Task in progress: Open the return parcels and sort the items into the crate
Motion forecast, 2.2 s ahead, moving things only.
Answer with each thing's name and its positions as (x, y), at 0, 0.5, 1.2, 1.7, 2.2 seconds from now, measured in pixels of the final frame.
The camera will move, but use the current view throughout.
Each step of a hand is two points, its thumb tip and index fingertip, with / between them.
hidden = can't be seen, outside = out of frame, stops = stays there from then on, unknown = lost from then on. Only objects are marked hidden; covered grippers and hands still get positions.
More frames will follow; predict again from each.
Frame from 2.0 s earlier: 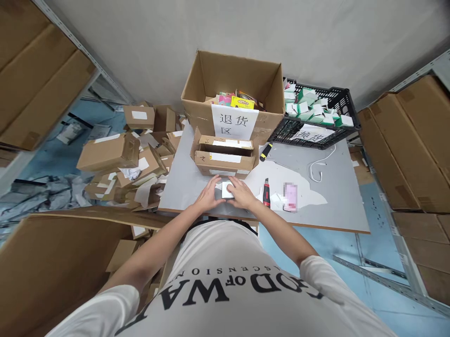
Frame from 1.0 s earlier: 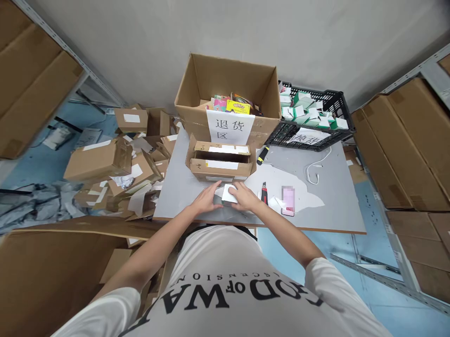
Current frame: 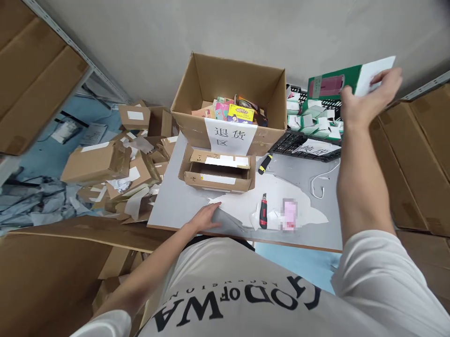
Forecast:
green and white product box: (348, 81) (301, 106) stops
open empty cardboard box: (219, 172) (219, 172) (219, 172) (164, 169) (121, 160)
left hand: (220, 226)/(222, 205) (218, 221)/(219, 204) (199, 191)/(194, 181) (151, 199)/(144, 193) (120, 194)/(108, 184)
right hand: (346, 89)/(367, 81) (293, 122)/(299, 121) (245, 200)/(243, 187) unknown

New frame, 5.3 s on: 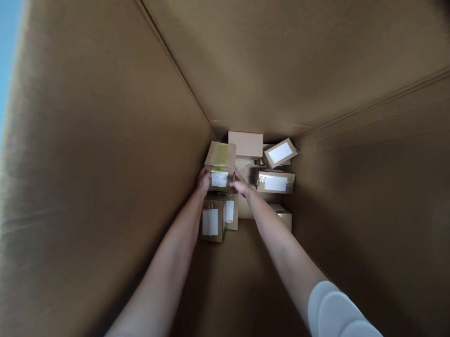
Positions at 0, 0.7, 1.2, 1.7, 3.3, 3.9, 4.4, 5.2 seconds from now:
cardboard parcel with yellow tape: (220, 166) (233, 177) (278, 229) hidden hidden hidden hidden hidden
left hand: (212, 174)/(212, 166) (220, 184)/(218, 168) (249, 236)/(252, 185) unknown

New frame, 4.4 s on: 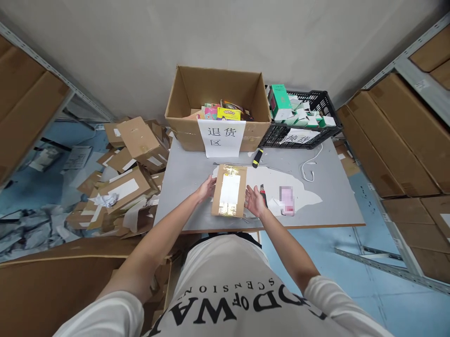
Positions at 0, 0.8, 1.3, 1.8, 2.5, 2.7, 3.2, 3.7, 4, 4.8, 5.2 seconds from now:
left hand: (212, 175)/(221, 178) (221, 152)/(229, 168) (204, 155)/(217, 170) (194, 189)/(211, 190) (203, 201)/(207, 196) (209, 212)/(207, 197) (210, 202)/(211, 196) (213, 195)/(213, 189) (213, 197)/(211, 189) (213, 210)/(213, 202) (208, 195)/(210, 190)
right hand: (257, 185)/(245, 185) (262, 210)/(243, 211) (266, 189)/(249, 197) (257, 166)/(252, 177) (264, 182)/(260, 180) (253, 208)/(255, 193) (252, 202)/(251, 200) (251, 188)/(252, 196) (252, 189)/(251, 194) unknown

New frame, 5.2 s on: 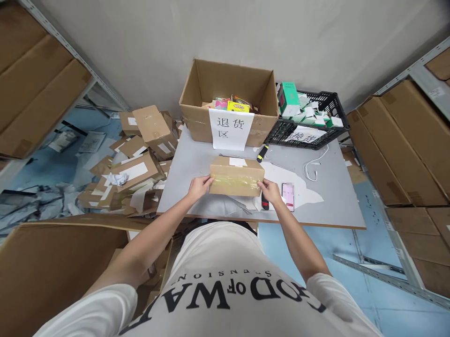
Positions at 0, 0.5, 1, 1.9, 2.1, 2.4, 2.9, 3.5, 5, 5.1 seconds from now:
left hand: (212, 180)/(214, 177) (214, 180)/(213, 177) (214, 180)/(211, 177) (212, 187)/(213, 183) (212, 181)/(212, 177) (214, 180)/(214, 176) (212, 180)/(211, 177) (212, 195)/(215, 191) (211, 174)/(210, 181) (210, 175)/(210, 183)
right hand: (258, 183)/(256, 183) (256, 181)/(255, 187) (255, 180)/(255, 183) (254, 191)/(251, 190) (256, 183)/(254, 190) (254, 181)/(253, 189) (258, 182)/(255, 186) (249, 198)/(250, 193) (269, 183)/(268, 185) (267, 194)/(269, 192)

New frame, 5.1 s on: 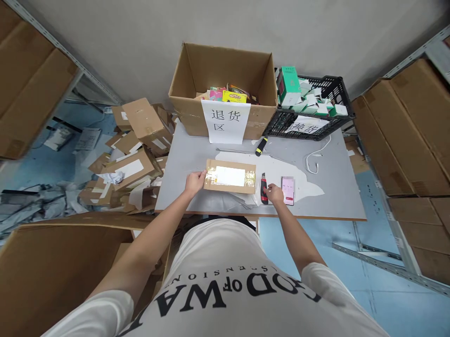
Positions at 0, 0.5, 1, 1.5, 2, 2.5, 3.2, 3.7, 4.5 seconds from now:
red and black utility knife: (264, 189) (263, 186) (244, 181) (212, 174) (206, 170) (214, 174) (221, 178) (254, 181) (283, 192)
left hand: (206, 171)/(206, 179) (219, 192)/(218, 178) (220, 192)/(227, 185) stops

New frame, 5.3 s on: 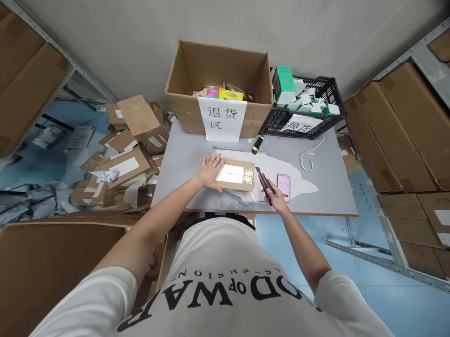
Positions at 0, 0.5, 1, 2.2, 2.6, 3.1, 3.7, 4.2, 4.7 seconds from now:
cardboard parcel with yellow tape: (230, 174) (228, 170) (224, 166) stops
red and black utility knife: (264, 184) (261, 179) (256, 176) (259, 189) (260, 193) (268, 188) (256, 167) (254, 168) (250, 150)
left hand: (222, 189)/(225, 160) (220, 185)/(224, 158) (227, 181)/(226, 165) (228, 181)/(226, 165) (228, 181)/(226, 165) (229, 183)/(226, 165) (189, 152)/(199, 155) (189, 152)/(201, 154) (189, 168)/(198, 165)
right hand: (267, 188)/(268, 179) (263, 182)/(263, 173) (259, 177)/(259, 169) (262, 192)/(261, 183) (264, 196)/(262, 186) (270, 192)/(271, 182) (257, 169)/(254, 169) (255, 170)/(252, 170) (251, 151)/(249, 152)

